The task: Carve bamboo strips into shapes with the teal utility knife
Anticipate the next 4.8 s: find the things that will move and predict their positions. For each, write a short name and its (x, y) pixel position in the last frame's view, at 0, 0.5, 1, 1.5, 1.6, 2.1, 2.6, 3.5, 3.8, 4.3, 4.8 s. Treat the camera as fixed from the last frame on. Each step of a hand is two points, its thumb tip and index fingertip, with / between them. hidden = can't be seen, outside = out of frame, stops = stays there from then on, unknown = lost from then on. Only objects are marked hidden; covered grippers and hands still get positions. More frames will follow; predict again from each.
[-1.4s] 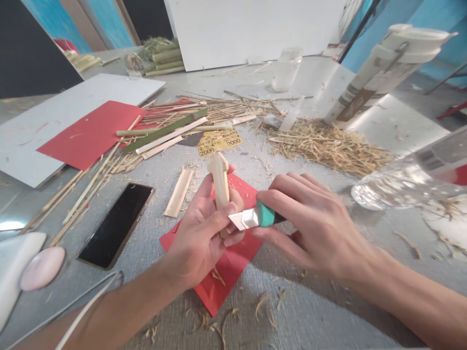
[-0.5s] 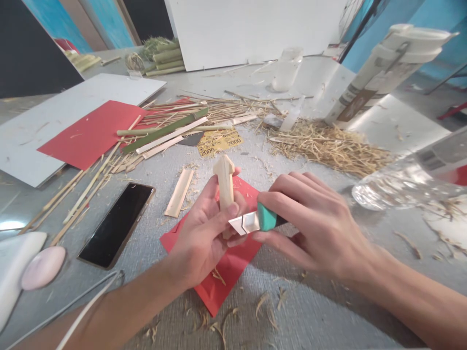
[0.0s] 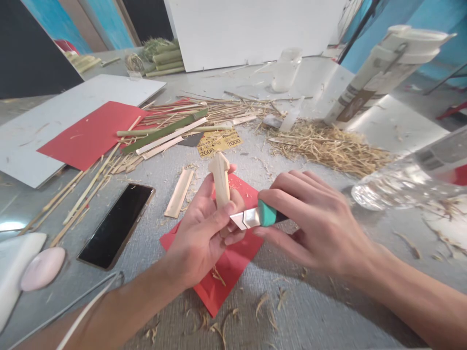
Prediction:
arrow-shaped carved bamboo piece: (222, 187) (223, 187) (224, 187) (220, 185) (220, 185) (229, 200) (229, 202) (234, 202) (234, 203) (234, 202) (232, 199)
teal and black utility knife: (266, 215) (266, 214) (267, 215) (278, 204) (288, 211) (283, 219) (282, 224) stops
left hand: (238, 199)/(236, 169) (238, 203)/(237, 170) (241, 202)/(238, 170) (239, 196)/(235, 169) (242, 199)/(235, 172) (246, 210)/(240, 202) (249, 213)/(242, 205) (264, 219)/(249, 204) (266, 224)/(249, 203) (267, 225)/(253, 191) (256, 212)/(249, 188)
right hand: (252, 230)/(265, 215) (252, 227)/(266, 217) (250, 229)/(265, 215) (258, 215)/(272, 211) (257, 214)/(273, 217) (248, 225)/(249, 227) (252, 236)/(256, 232) (258, 237)/(272, 240) (258, 238)/(272, 241) (259, 241)/(274, 239) (255, 232)/(271, 238)

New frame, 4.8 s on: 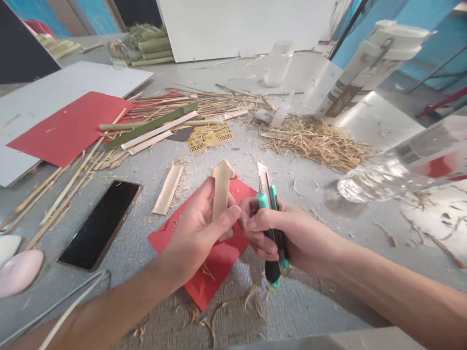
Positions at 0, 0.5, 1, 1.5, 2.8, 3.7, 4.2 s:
arrow-shaped carved bamboo piece: (220, 194) (215, 189) (213, 188) (215, 188) (227, 198) (224, 196) (233, 196)
left hand: (244, 207)/(238, 183) (245, 203)/(231, 173) (239, 203)/(226, 173) (240, 199)/(231, 174) (245, 203)/(246, 184) (248, 209)/(243, 189) (256, 205)/(259, 193)
right hand: (242, 226)/(259, 232) (235, 227)/(253, 236) (236, 229)/(255, 233) (236, 230)/(256, 236) (232, 229)/(246, 224) (238, 223)/(244, 227) (237, 230)/(243, 229)

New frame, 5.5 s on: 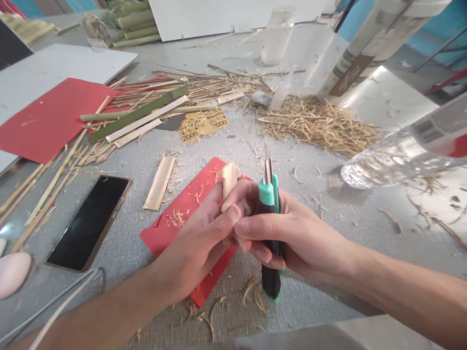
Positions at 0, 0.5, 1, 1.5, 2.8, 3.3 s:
arrow-shaped carved bamboo piece: (230, 185) (211, 186) (211, 187) (212, 186) (213, 188) (216, 190)
teal and black utility knife: (269, 214) (282, 220) (284, 227) (289, 230) (286, 226) (285, 228)
left hand: (247, 197)/(258, 187) (239, 194)/(226, 165) (235, 192)/(225, 166) (234, 194)/(227, 168) (235, 195)/(231, 193) (239, 200)/(235, 190)
right hand: (227, 236)/(234, 220) (237, 216)/(237, 223) (236, 214)/(236, 228) (235, 216)/(237, 226) (244, 218)/(241, 230) (246, 222)/(248, 232)

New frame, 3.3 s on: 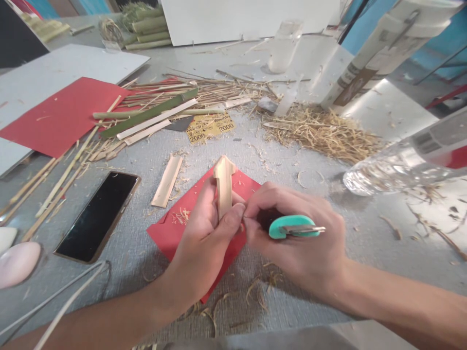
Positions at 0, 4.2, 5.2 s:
arrow-shaped carved bamboo piece: (225, 190) (234, 190) (225, 179)
teal and black utility knife: (291, 227) (295, 221) (276, 210)
left hand: (247, 199)/(243, 190) (238, 203)/(235, 166) (244, 201)/(223, 144)
right hand: (253, 221)/(255, 230) (249, 229)/(251, 234) (242, 215)/(248, 217)

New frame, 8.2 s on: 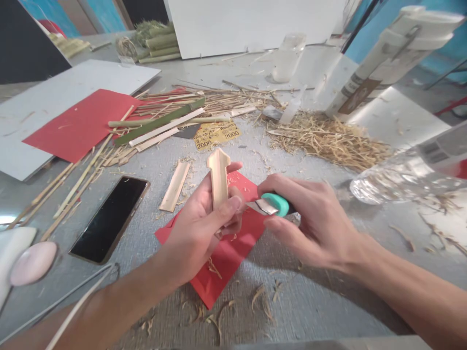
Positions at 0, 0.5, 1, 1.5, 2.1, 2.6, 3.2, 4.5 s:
arrow-shaped carved bamboo piece: (220, 184) (205, 185) (211, 188) (211, 188) (212, 186) (214, 186) stops
teal and black utility knife: (276, 206) (264, 217) (259, 219) (260, 219) (260, 220) (261, 220) (264, 215) (264, 225)
left hand: (246, 193)/(240, 168) (226, 184)/(228, 210) (236, 187)/(228, 223) (238, 188)/(231, 225) (234, 186)/(233, 220) (236, 189)/(230, 223) (235, 189)/(241, 210) (236, 189)/(226, 216)
right hand: (257, 212)/(266, 215) (254, 226)/(257, 224) (251, 227)/(256, 227) (251, 229)/(252, 224) (252, 231)/(251, 224) (251, 231)/(252, 224) (258, 225)/(254, 218) (252, 203)/(268, 249)

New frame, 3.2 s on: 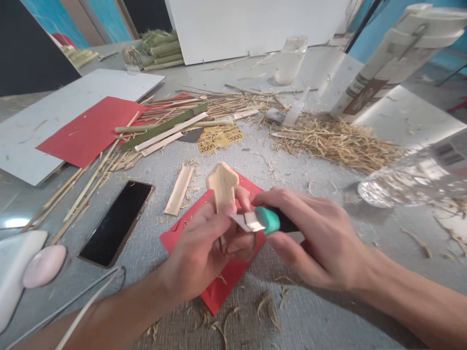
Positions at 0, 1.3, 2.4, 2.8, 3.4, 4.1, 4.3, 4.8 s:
teal and black utility knife: (269, 221) (269, 230) (269, 232) (269, 233) (269, 235) stops
left hand: (239, 194)/(246, 215) (240, 194)/(230, 221) (240, 195)/(241, 208) stops
right hand: (263, 230)/(259, 223) (256, 208)/(273, 255) (257, 203)/(273, 253) (255, 203)/(271, 256) (254, 204)/(271, 259) (253, 203)/(271, 259) (254, 203)/(269, 257) (254, 205)/(267, 259)

